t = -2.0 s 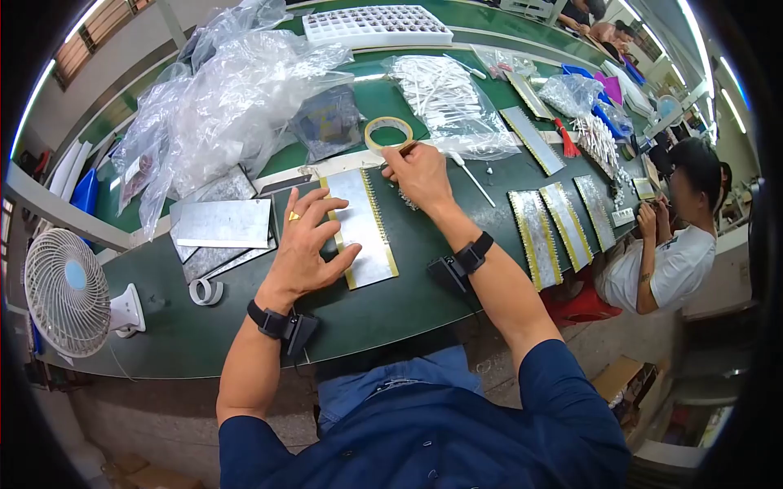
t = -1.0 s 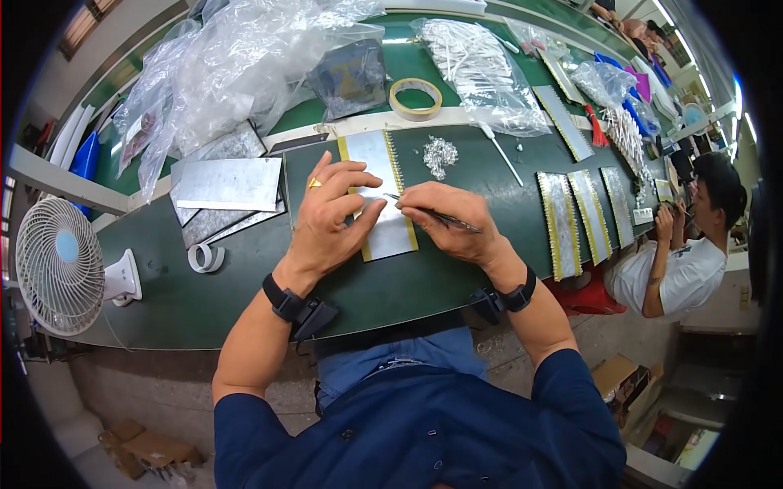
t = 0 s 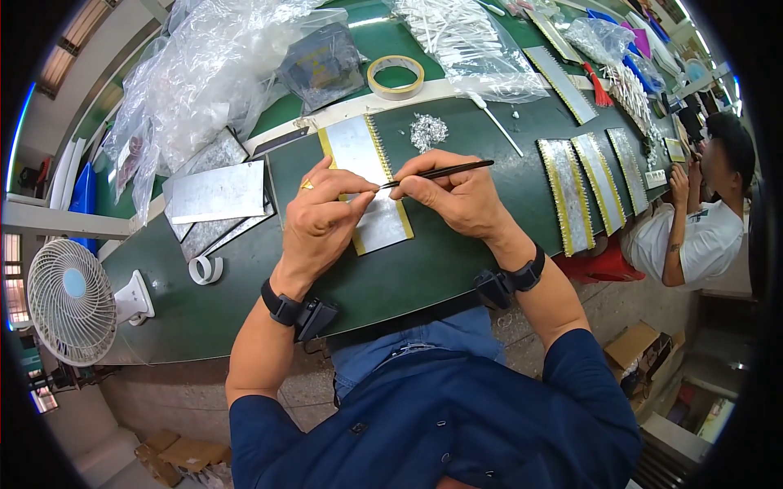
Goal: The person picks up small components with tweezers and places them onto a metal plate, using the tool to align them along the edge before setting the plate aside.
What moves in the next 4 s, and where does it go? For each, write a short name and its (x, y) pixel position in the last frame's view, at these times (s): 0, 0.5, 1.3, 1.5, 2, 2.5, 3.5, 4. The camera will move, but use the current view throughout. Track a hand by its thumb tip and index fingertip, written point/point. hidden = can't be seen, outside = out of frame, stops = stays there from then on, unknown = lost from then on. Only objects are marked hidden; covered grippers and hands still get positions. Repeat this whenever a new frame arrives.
black tweezers: (440, 172) (439, 171) (418, 164) (422, 155) (415, 152) (422, 151) stops
tiny silver component: (379, 187) (379, 190) (369, 195) (373, 187) (382, 195) (391, 202) stops
left hand: (370, 200)/(364, 209) (370, 202)/(363, 212) (360, 205)/(341, 222) (360, 200)/(341, 217) (361, 205)/(367, 206) (375, 213)/(377, 217) (381, 217)/(370, 228) (381, 217)/(379, 222)
right hand: (404, 186)/(397, 179) (406, 183)/(399, 178) (388, 176)/(386, 178) (391, 165)/(388, 169) (396, 157)/(392, 163) (401, 159)/(400, 168) (401, 164)/(399, 172) (407, 162)/(405, 170)

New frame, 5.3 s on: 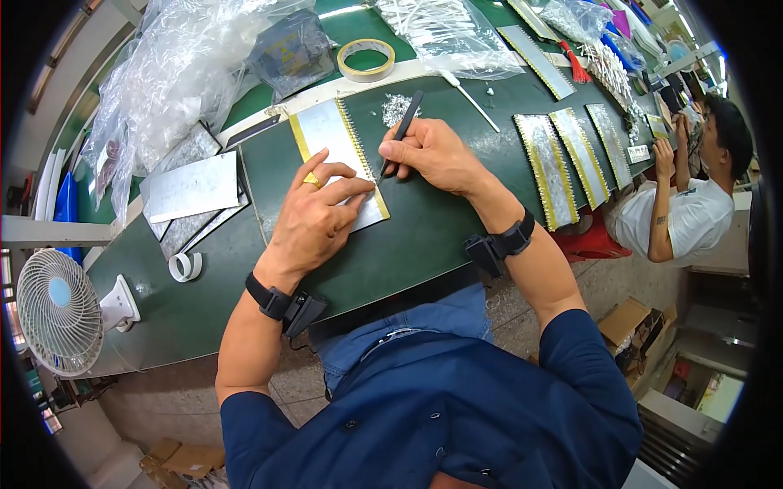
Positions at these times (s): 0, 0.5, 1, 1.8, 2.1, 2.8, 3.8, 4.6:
black tweezers: (401, 132) (438, 103) (455, 103) (460, 108) (476, 123) (478, 134) (432, 209) (442, 195)
right hand: (379, 147)/(381, 150) (409, 112)/(405, 115) (428, 109)/(430, 109) (434, 111)/(436, 114) (450, 126)/(453, 128) (452, 135)/(451, 135) (413, 212)/(401, 200) (414, 197)/(409, 181)

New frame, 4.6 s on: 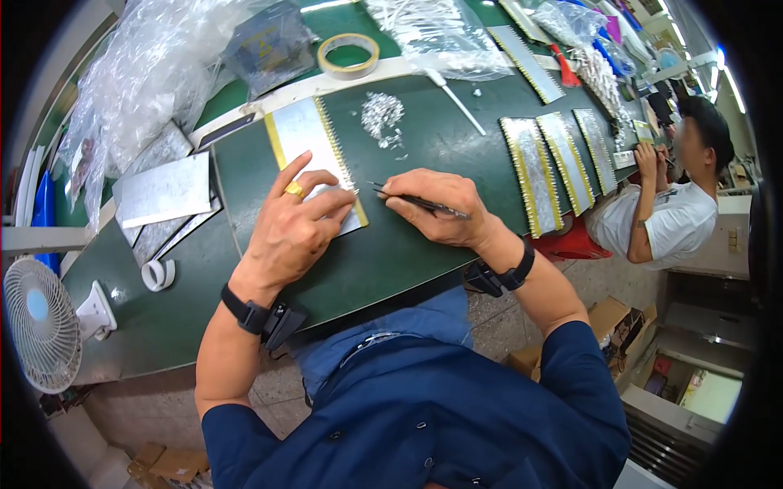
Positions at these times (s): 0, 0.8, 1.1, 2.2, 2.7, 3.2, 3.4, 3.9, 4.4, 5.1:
black tweezers: (421, 202) (441, 148) (449, 153) (425, 167) (405, 165) (401, 160) (400, 158) (407, 155) (438, 161) (460, 145)
tiny silver component: hidden hidden hidden (376, 164) (353, 199) (354, 198) (354, 197) (354, 197) hidden hidden
left hand: (341, 212)/(341, 218) (331, 208)/(334, 213) (329, 204)/(329, 211) (319, 210)/(324, 213) (332, 210)/(330, 218) (334, 212)/(326, 225) (335, 211)/(325, 226) (332, 226)/(328, 229) (329, 224)/(321, 228) (338, 213)/(328, 225)
right hand: (391, 204)/(387, 187) (412, 147)/(412, 138) (417, 155)/(420, 145) (396, 173)/(392, 163) (381, 184)/(376, 180) unknown

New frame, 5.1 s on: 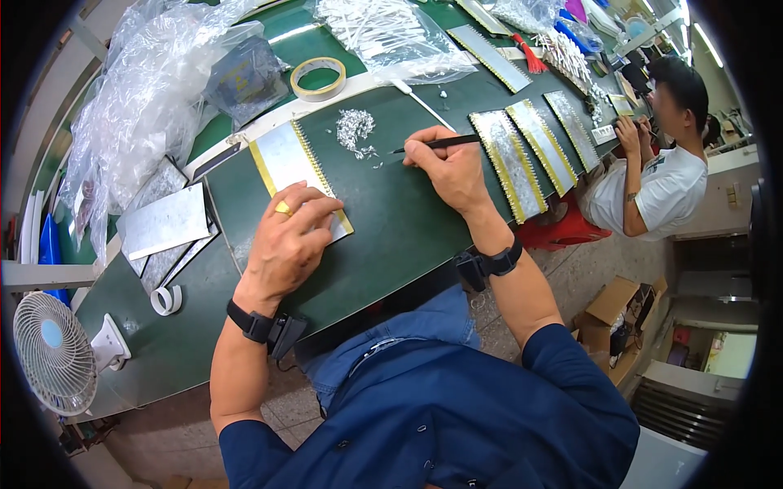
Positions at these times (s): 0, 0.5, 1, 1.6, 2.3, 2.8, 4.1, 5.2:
black tweezers: (437, 144) (425, 151) (402, 231) (392, 235) (400, 211) (395, 188) (406, 183) (384, 172)
left hand: (328, 222)/(320, 234) (322, 219)/(320, 223) (322, 204)/(305, 205) (325, 204)/(309, 198) (326, 204)/(312, 201) (315, 223)/(317, 233) (320, 226)/(315, 238) (320, 220)/(321, 225)
right hand: (407, 146)/(406, 144) (397, 154)/(397, 149) (397, 232)/(376, 218) (388, 238)/(367, 223) (376, 216)/(367, 201) (367, 201)/(364, 197) (373, 189)/(368, 182) (355, 175)/(363, 189)

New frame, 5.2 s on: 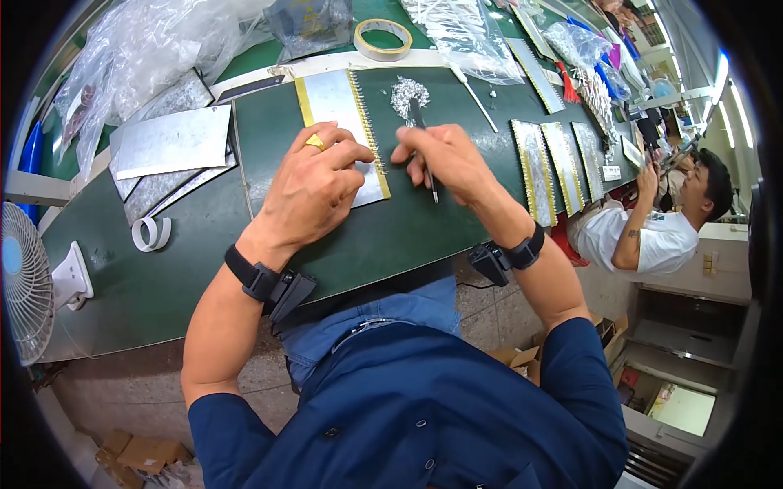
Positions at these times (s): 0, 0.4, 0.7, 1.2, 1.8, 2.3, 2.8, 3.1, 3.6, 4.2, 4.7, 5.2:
black tweezers: (423, 149) (437, 138) (436, 140) (433, 139) (434, 139) (418, 131) (417, 129) (417, 127) (480, 124) (474, 143) (472, 139) (456, 191)
left hand: (352, 179)/(352, 184) (353, 178)/(352, 184) (352, 177)/(350, 184) (352, 181)/(350, 187) (350, 191)/(351, 195) (351, 188)/(348, 197) (351, 188)/(346, 197) (354, 192)/(339, 203) (355, 199)/(347, 207) (349, 186)/(341, 191) (351, 183)/(339, 194) (350, 183)/(343, 186)
right hand: (394, 144)/(397, 160) (424, 132)/(413, 141) (414, 141)/(411, 150) (409, 143)/(407, 153) (408, 144)/(406, 156) (398, 133)/(397, 142) (395, 134)/(395, 143) (391, 135)/(393, 144) (451, 123)/(445, 128) (450, 131)/(446, 141) (444, 127)/(443, 138) (433, 177)/(440, 163)

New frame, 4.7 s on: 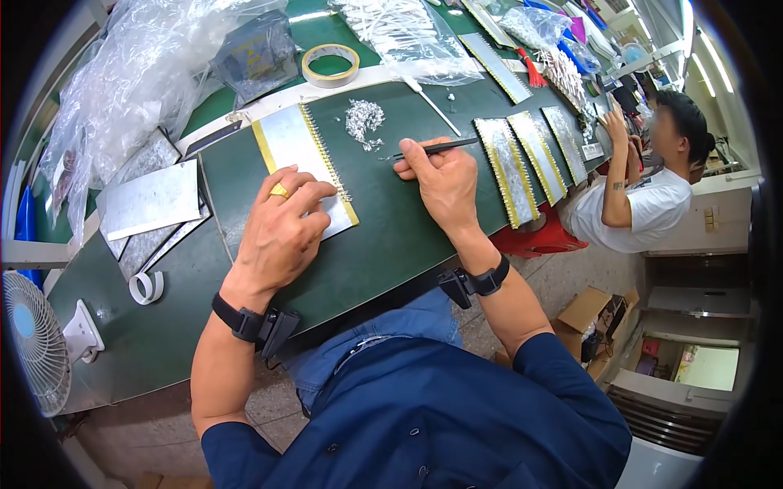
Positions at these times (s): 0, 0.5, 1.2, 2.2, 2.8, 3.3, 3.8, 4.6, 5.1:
black tweezers: (434, 148) (424, 205) (386, 246) (384, 246) (436, 182) (434, 159) (426, 159) (396, 243) (394, 242)
tiny silver component: hidden (384, 178) (350, 203) (348, 201) hidden hidden hidden hidden hidden
tiny silver component: hidden hidden hidden hidden hidden hidden (379, 162) (352, 207) (352, 206)
left hand: (320, 215)/(310, 228) (319, 215)/(312, 220) (330, 199)/(316, 197) (339, 204)/(326, 191) (338, 205)/(322, 193) (339, 193)/(321, 186) (335, 197)/(319, 189) (333, 202)/(319, 186) (338, 203)/(326, 185)
right hand: (403, 142)/(406, 152) (399, 195)/(403, 180) (378, 244)/(365, 222) (374, 242)/(362, 223) (404, 174)/(403, 170) (404, 159)/(401, 152) (399, 166)/(396, 159) (388, 243)/(371, 225) (386, 244)/(369, 224)

